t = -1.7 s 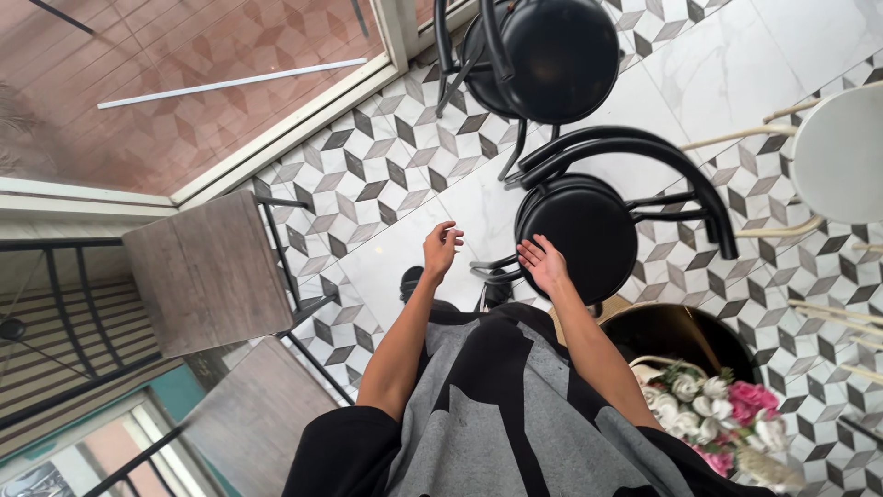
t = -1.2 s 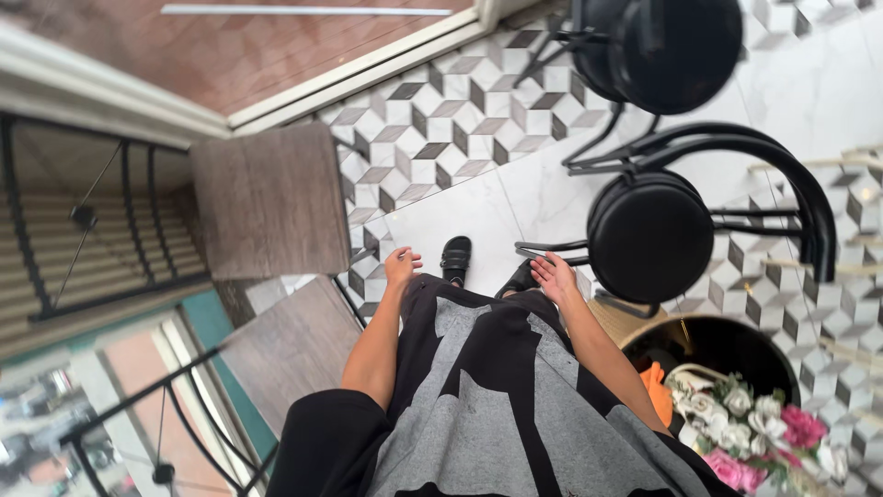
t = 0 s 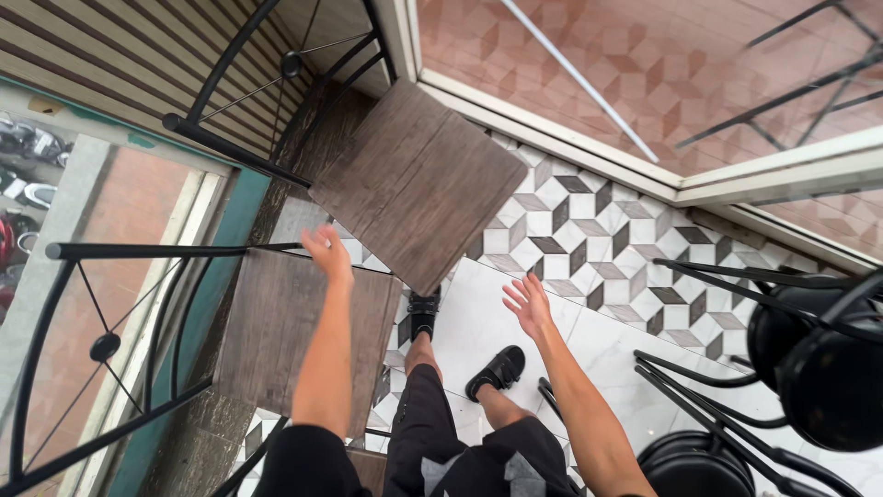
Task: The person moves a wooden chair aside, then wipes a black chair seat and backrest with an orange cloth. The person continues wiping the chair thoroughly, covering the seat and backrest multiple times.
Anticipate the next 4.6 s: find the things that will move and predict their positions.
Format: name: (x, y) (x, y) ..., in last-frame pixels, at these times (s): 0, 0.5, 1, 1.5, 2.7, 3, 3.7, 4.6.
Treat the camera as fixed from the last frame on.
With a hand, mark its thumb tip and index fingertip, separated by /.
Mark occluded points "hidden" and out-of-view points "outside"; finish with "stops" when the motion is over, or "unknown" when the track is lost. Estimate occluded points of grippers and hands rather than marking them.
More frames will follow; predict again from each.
wooden chair with black metal frame: (418, 184) (432, 167) (390, 134) (354, 92) (342, 104) stops
left hand: (330, 223)/(302, 223) (296, 160)/(288, 158) (247, 145)/(243, 147) (200, 100)/(200, 102) (332, 157)/(330, 154) (458, 269)/(461, 267) (524, 293)/(527, 290) (578, 349)/(586, 349)
right hand: (524, 276)/(529, 271) (468, 221)/(506, 200) (441, 195)/(467, 165) (404, 151)/(431, 127) (431, 201)/(427, 204) (505, 271)/(501, 269) (595, 388)/(598, 380) (603, 448)/(603, 438)

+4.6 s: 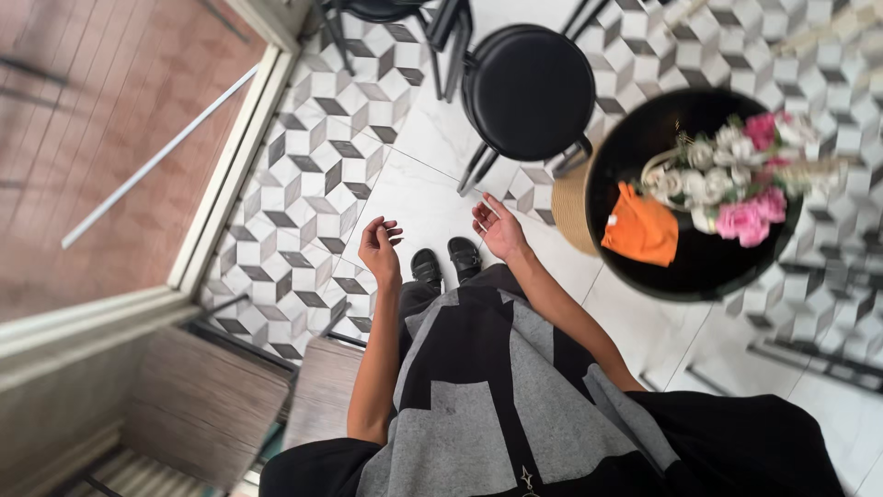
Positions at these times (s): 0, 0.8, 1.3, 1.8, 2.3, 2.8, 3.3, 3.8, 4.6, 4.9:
black round-seat chair: (533, 94) (533, 94) (533, 94) (533, 94) (533, 94) (533, 94) (580, 78) stops
left hand: (381, 227)/(384, 218) (403, 240)/(410, 234) (351, 242)/(359, 238) (426, 232)/(434, 230) (469, 206)/(475, 205) (499, 161)/(498, 163) (533, 90)/(516, 79) (534, 93)/(514, 86) (528, 81)/(518, 85) (528, 77)/(513, 82)
right hand: (491, 198)/(485, 195) (520, 284)/(518, 275) (461, 277)/(456, 267) (507, 255)/(503, 244) (554, 223)/(549, 214) (593, 161)/(588, 155) (642, 89)/(637, 96) (635, 76)/(633, 84) (628, 81)/(625, 82) (634, 81)/(633, 82)

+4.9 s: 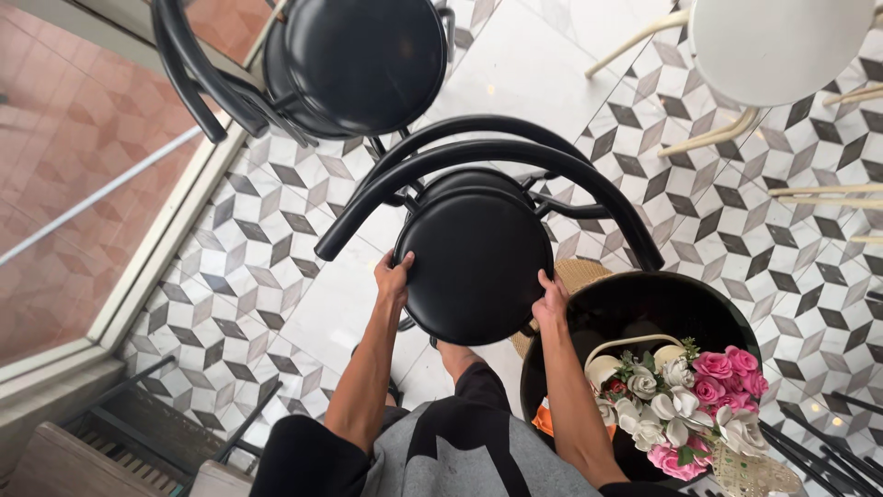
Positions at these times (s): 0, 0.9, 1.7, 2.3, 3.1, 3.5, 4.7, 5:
black round-seat chair: (473, 265) (455, 345) (436, 423) (363, 432) (272, 472) (267, 460) (228, 341) (225, 329)
left hand: (412, 252)/(400, 246) (360, 350)/(359, 335) (319, 458)/(317, 437) outside/(246, 474) outside outside (154, 403)/(154, 404) (161, 383)/(163, 381)
right hand: (540, 265)/(544, 254) (533, 389)/(543, 368) (519, 496)/(535, 467) (418, 493)/(425, 460) outside/(287, 455) (274, 477)/(279, 433) (197, 311)/(211, 290) (187, 298)/(199, 282)

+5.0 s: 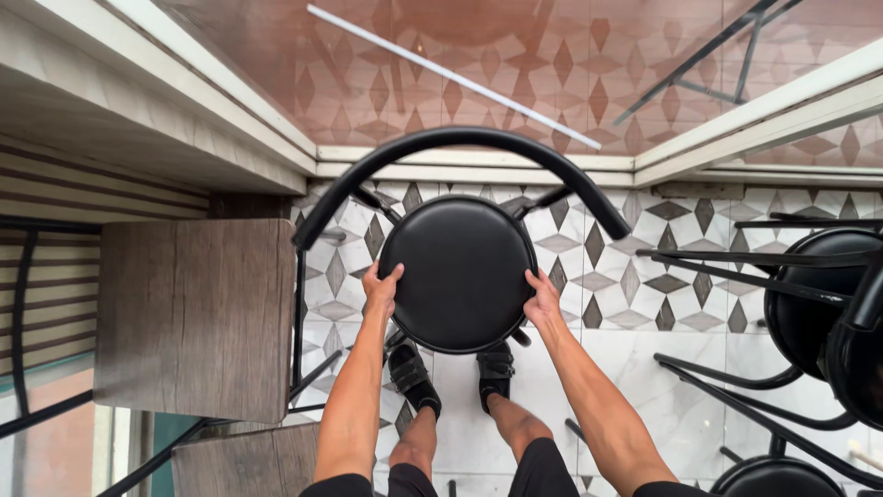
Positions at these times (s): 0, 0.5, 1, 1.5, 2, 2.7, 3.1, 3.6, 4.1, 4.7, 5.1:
black round-seat chair: (458, 273) (464, 243) (436, 212) (435, 217) (420, 236) (419, 238) (424, 239) (433, 233) (435, 223) stops
left hand: (403, 264)/(392, 255) (425, 257)/(384, 263) (392, 227)/(356, 226) (391, 233)/(361, 230) (377, 252)/(350, 258) (376, 254)/(339, 263) (392, 266)/(344, 258) (404, 262)/(352, 253) (405, 252)/(357, 244) stops
right hand: (526, 266)/(529, 255) (499, 257)/(550, 235) (470, 226)/(519, 205) (470, 232)/(514, 208) (456, 250)/(504, 226) (462, 255)/(498, 231) (472, 257)/(505, 238) (482, 251)/(512, 240) (468, 251)/(515, 238) stops

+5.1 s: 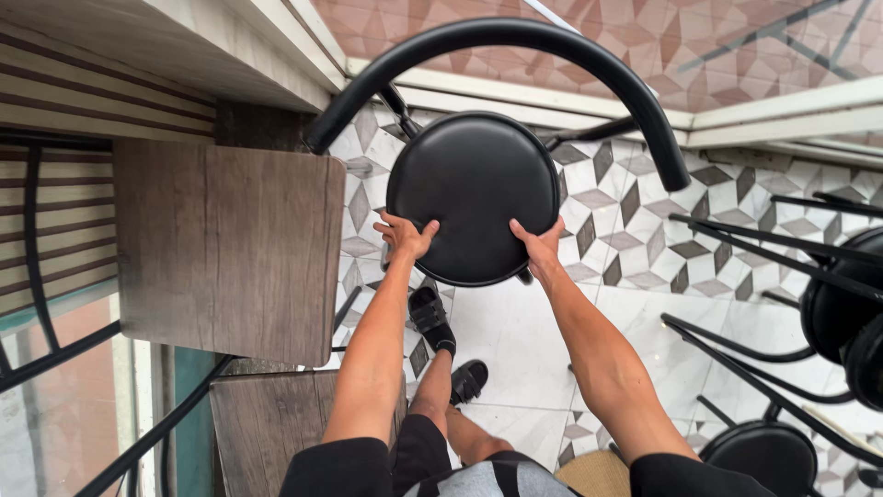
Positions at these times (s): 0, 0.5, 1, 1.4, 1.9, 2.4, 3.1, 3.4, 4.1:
black round-seat chair: (472, 197) (480, 190) (482, 182) (482, 187) (480, 167) (451, 166) stops
left hand: (437, 225)/(380, 216) (444, 216)/(388, 206) (448, 205)/(393, 200) (449, 210)/(394, 205) (441, 194)/(385, 186) (435, 251)/(404, 235) (522, 484)/(520, 472) (531, 492)/(528, 474) (563, 486)/(557, 468)
right hand: (513, 225)/(550, 213) (521, 213)/(556, 199) (520, 201)/(566, 190) (520, 203)/(565, 194) (536, 203)/(567, 195) (546, 397)/(541, 387) outside outside outside

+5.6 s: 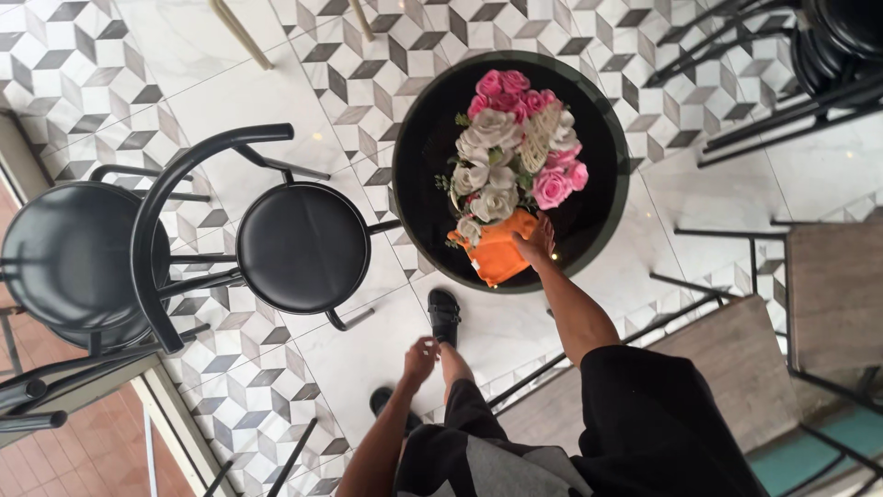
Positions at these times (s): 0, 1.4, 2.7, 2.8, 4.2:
orange cloth: (497, 247) (332, 464) outside outside (251, 470)
left hand: (441, 336)/(439, 332) (321, 453)/(311, 420) outside outside outside
right hand: (506, 229)/(539, 204) (345, 410)/(340, 398) outside outside (245, 449)/(249, 445)

